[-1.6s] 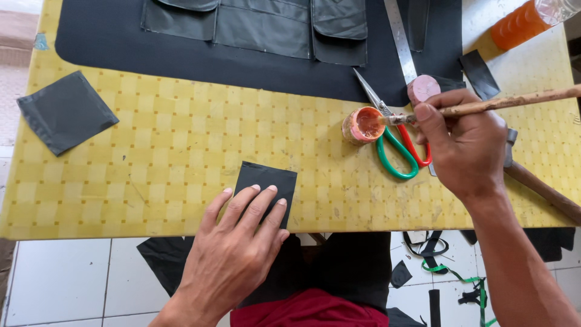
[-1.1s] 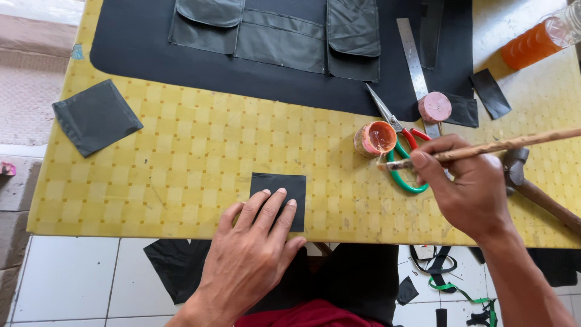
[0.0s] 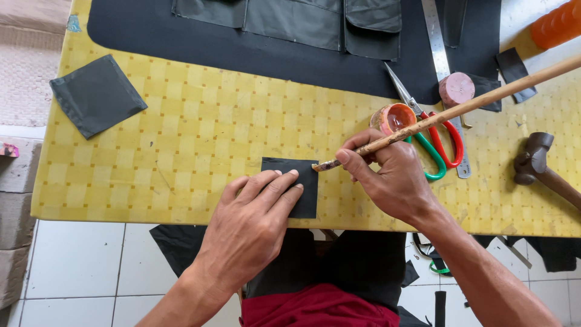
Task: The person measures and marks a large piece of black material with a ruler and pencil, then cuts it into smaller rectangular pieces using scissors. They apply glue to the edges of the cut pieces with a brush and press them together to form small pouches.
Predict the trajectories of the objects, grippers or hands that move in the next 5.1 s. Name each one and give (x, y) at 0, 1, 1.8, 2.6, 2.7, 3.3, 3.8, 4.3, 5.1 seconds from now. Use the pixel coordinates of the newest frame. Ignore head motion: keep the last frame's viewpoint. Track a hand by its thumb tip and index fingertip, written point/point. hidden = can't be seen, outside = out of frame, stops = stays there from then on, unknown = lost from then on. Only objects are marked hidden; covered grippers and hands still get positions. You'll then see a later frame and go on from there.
square black material piece: (290, 187) (288, 187) (281, 191) (286, 196) (286, 196) (287, 191) (287, 190) (281, 189) (307, 191)
long wooden glue brush: (454, 113) (444, 198) (538, 107) (507, 130) (504, 133) (443, 107) (438, 128) (469, 175) (517, 96)
left hand: (284, 203)/(298, 186) (280, 204)/(298, 186) (280, 208)/(285, 196) (289, 208)/(293, 194) (293, 208)/(294, 192) (294, 200)/(294, 182) (282, 200)/(295, 180) (288, 194)/(279, 179) (305, 202)/(309, 182)
right hand: (339, 152)/(344, 158) (331, 210)/(336, 208) (449, 104)/(453, 112) (448, 121)/(452, 128) (441, 130)/(443, 136) (338, 148)/(341, 155) (332, 182)/(337, 185) (385, 189)/(385, 188) (434, 103)/(438, 109)

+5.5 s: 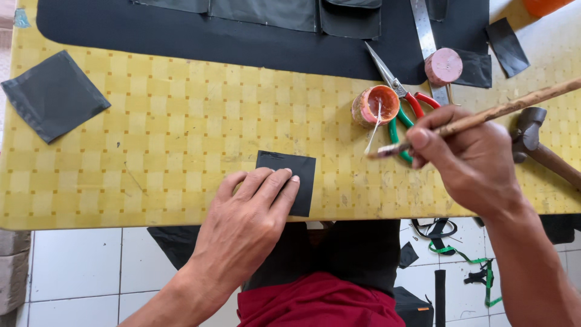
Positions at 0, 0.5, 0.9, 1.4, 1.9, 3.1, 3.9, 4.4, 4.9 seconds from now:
square black material piece: (285, 183) (282, 185) (282, 184) (283, 185) (283, 185) (280, 185) (283, 186) (295, 197) (296, 196)
long wooden glue brush: (486, 115) (442, 112) (433, 147) (437, 165) (444, 188) (423, 113) (405, 125) (409, 145) (438, 131)
left hand: (274, 192)/(291, 178) (277, 195)/(293, 169) (280, 194)/(292, 173) (288, 194)/(293, 173) (291, 199)/(294, 174) (279, 211)/(290, 193) (295, 221)/(298, 208) (305, 228)/(301, 230) (311, 227)/(303, 229)
right hand: (414, 134)/(412, 138) (339, 150)/(339, 154) (328, 193)/(330, 195) (335, 193)/(337, 194) (329, 206)/(332, 207) (316, 148)/(316, 145) (315, 146)/(316, 142) (309, 176)/(309, 174) (345, 158)/(341, 157)

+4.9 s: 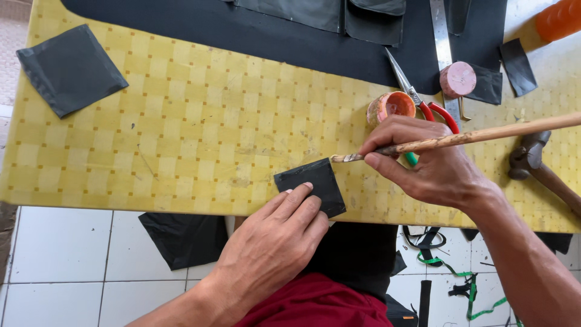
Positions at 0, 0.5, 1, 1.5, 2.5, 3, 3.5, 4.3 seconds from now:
square black material piece: (310, 192) (305, 196) (283, 191) (271, 144) (239, 144) (234, 136) stops
long wooden glue brush: (463, 138) outside (477, 175) (416, 152) (527, 189) (514, 181) stops
small orange glue jar: (391, 108) (391, 108) (391, 108) (396, 107) (516, 154) (502, 150) (507, 154) (507, 154)
rectangular black material piece: (487, 85) (487, 85) (487, 85) (487, 85) (487, 85) (487, 85) (487, 85) (475, 81)
left hand: (324, 224)/(315, 225) (318, 238)/(326, 216) (261, 217)/(287, 173) (299, 195)/(275, 137) (212, 130)/(203, 121) unknown
right hand: (364, 158)/(359, 157) (498, 142)/(498, 131) (434, 137)/(466, 66) (387, 128)/(417, 69) (499, 158)/(548, 120) (495, 162)/(535, 120) (559, 180)/outside (486, 85)/(484, 61)

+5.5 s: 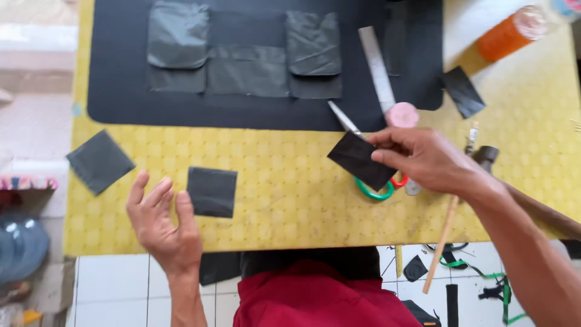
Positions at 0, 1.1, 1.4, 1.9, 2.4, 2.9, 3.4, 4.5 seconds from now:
rectangular black material piece: (361, 161) (298, 191) (300, 189) stops
left hand: (182, 194)/(171, 183) (306, 237)/(287, 205) (304, 235)/(291, 212) (309, 227)/(296, 200) (309, 221)/(296, 200) (308, 219)/(296, 200) (307, 217)/(295, 200) (300, 215)/(292, 211)
right hand: (376, 155)/(367, 144) (322, 212)/(321, 199) (328, 202)/(322, 193) (339, 204)/(325, 198) (333, 204)/(319, 200) stops

